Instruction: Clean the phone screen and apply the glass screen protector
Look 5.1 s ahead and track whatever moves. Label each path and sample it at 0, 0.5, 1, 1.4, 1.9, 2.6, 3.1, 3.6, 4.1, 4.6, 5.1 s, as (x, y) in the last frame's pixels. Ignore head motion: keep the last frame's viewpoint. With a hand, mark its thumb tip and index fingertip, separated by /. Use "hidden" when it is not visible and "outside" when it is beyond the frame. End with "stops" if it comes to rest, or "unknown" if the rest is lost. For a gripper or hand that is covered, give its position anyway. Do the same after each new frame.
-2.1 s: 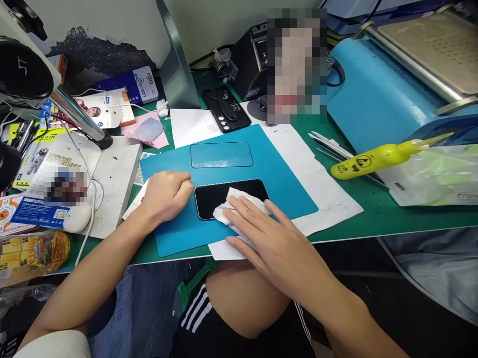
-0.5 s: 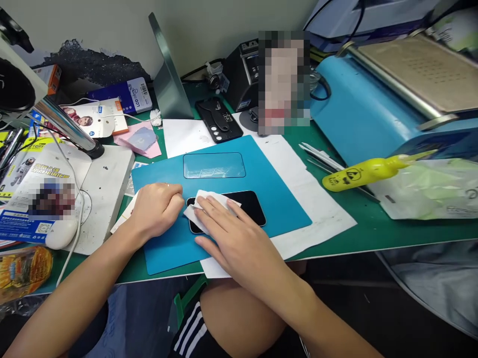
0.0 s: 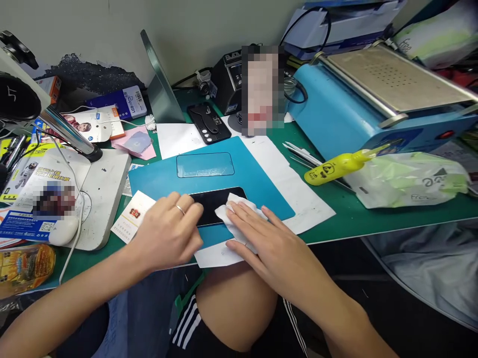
white cleaning wipe: (237, 213) (241, 210) (241, 210) (236, 202) (235, 203) (207, 210) (244, 205) (242, 202) (200, 204) (233, 197) (205, 212)
small white box with red emblem: (133, 217) (133, 217) (142, 207) (112, 172) (94, 195) stops
left hand: (193, 224)/(197, 222) (214, 249)/(202, 183) (151, 214)/(150, 197) (138, 201)/(135, 178) (205, 235)/(197, 188) (189, 227)/(190, 186) (191, 226)/(191, 190) (193, 226)/(191, 190) (192, 228)/(188, 184) (192, 227)/(190, 187) (199, 238)/(189, 185)
right hand: (228, 238)/(223, 210) (232, 237)/(228, 206) (230, 238)/(228, 203) (223, 228)/(226, 195) (218, 237)/(224, 198) (195, 254)/(195, 211) (230, 241)/(231, 202) (221, 234)/(228, 196) (184, 258)/(187, 208) (219, 233)/(220, 195) (192, 259)/(191, 214)

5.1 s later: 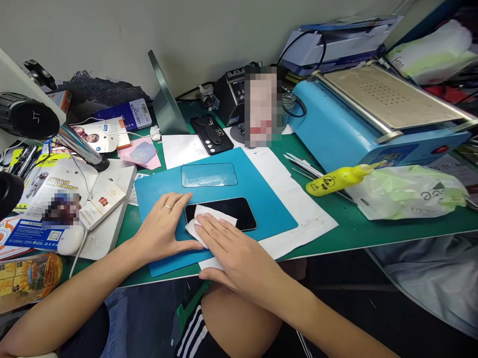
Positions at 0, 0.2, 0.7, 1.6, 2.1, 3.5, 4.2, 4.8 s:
white cleaning wipe: (209, 222) (239, 216) (208, 215) (243, 209) (233, 214) (263, 208) stops
left hand: (205, 249)/(194, 195) (204, 248)/(196, 198) (205, 246)/(196, 200) (205, 246)/(197, 198) (207, 247)/(198, 198) (190, 218)/(179, 184) stops
right hand: (198, 269)/(196, 224) (229, 254)/(226, 216) (193, 266)/(191, 219) (230, 248)/(230, 207) (215, 257)/(221, 215) (225, 188)/(218, 158) (223, 190)/(219, 167) (217, 191)/(206, 160)

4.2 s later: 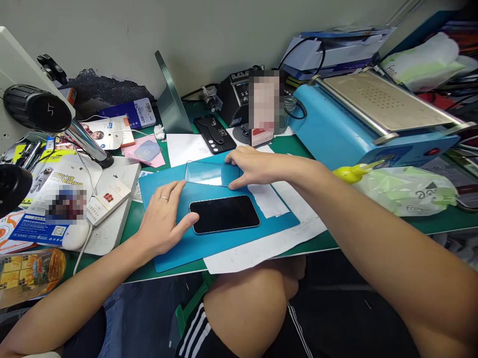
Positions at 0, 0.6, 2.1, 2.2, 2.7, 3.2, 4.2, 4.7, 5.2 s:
glass screen protector: (212, 174) (206, 176) (215, 205) (214, 205) (217, 204) (217, 210) (221, 212) (220, 202) (239, 205)
left hand: (198, 214)/(185, 183) (196, 216)/(184, 180) (207, 229)/(193, 191) (207, 228)/(192, 191) (208, 230)/(190, 194) (210, 234)/(194, 198) (210, 237)/(195, 198) (204, 235)/(193, 192) (213, 259)/(200, 186)
right hand: (227, 188)/(221, 166) (221, 189)/(210, 158) (239, 197)/(240, 206) (240, 196)/(240, 207) (249, 176)/(246, 187) (231, 166)/(219, 159) (231, 160)/(223, 148) (212, 250)/(206, 182) (232, 226)/(236, 176)

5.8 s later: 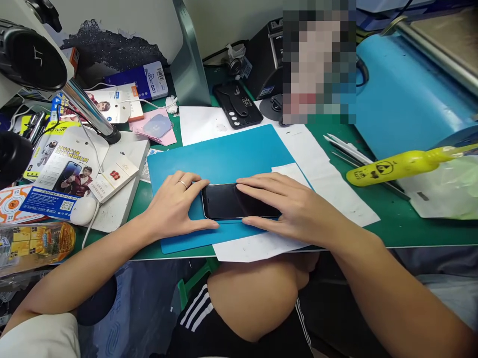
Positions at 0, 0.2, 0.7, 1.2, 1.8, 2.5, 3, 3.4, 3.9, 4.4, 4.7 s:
left hand: (221, 229)/(209, 182) (219, 225)/(208, 183) (217, 223)/(207, 184) (218, 222)/(207, 186) (217, 222)/(207, 184) (217, 222)/(208, 185) (217, 223)/(208, 185) (217, 223)/(208, 185) (216, 221)/(208, 185) stops
right hand: (244, 215)/(234, 188) (243, 215)/(230, 190) (243, 214)/(228, 191) (242, 214)/(226, 190) (242, 213)/(227, 188) (242, 213)/(230, 190) (242, 214)/(232, 192) (242, 216)/(233, 192) (242, 216)/(232, 191) (241, 216)/(230, 192) (257, 212)/(253, 178)

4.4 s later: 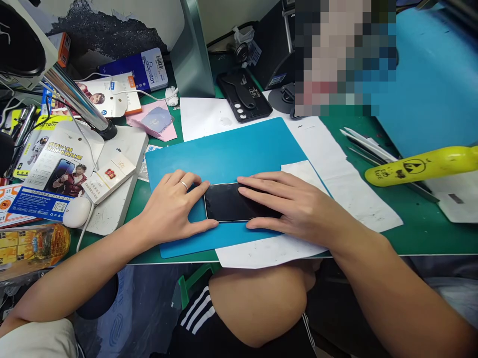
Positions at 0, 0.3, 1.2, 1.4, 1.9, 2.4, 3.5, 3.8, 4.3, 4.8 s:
white cleaning wipe: (302, 176) (302, 176) (290, 182) (277, 186) (232, 190) (276, 190) (295, 191) (273, 198) (250, 194) (243, 196)
right hand: (245, 218)/(234, 192) (265, 215)/(262, 178) (303, 190)/(294, 194) (286, 199)/(276, 202) (232, 206)/(226, 209) (271, 201)/(262, 200) (300, 204)/(289, 205) (289, 210)/(271, 206) (247, 213)/(229, 205) (246, 202)/(220, 202)

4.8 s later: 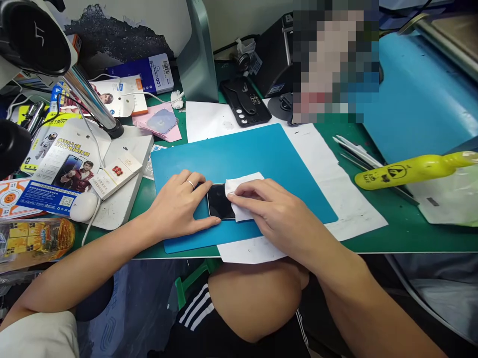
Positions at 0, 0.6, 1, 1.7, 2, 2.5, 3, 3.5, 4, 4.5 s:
white cleaning wipe: (244, 195) (237, 200) (233, 207) (228, 207) (244, 213) (227, 203) (285, 213) (266, 201) (273, 189) (227, 187)
left hand: (220, 221)/(212, 185) (220, 220)/(212, 185) (225, 235)/(211, 184) (227, 241)/(211, 184) (227, 241)/(211, 183) (222, 232)/(211, 180) (225, 228)/(211, 180) (220, 217)/(211, 180) (222, 218)/(212, 182) (231, 231)/(208, 178)
right hand: (248, 200)/(222, 200) (239, 203)/(216, 203) (234, 213)/(212, 214) (229, 215)/(212, 216) (247, 221)/(226, 220) (215, 227)/(204, 209) (287, 232)/(267, 215) (269, 213)/(249, 202) (276, 201)/(253, 191) (223, 203)/(209, 189)

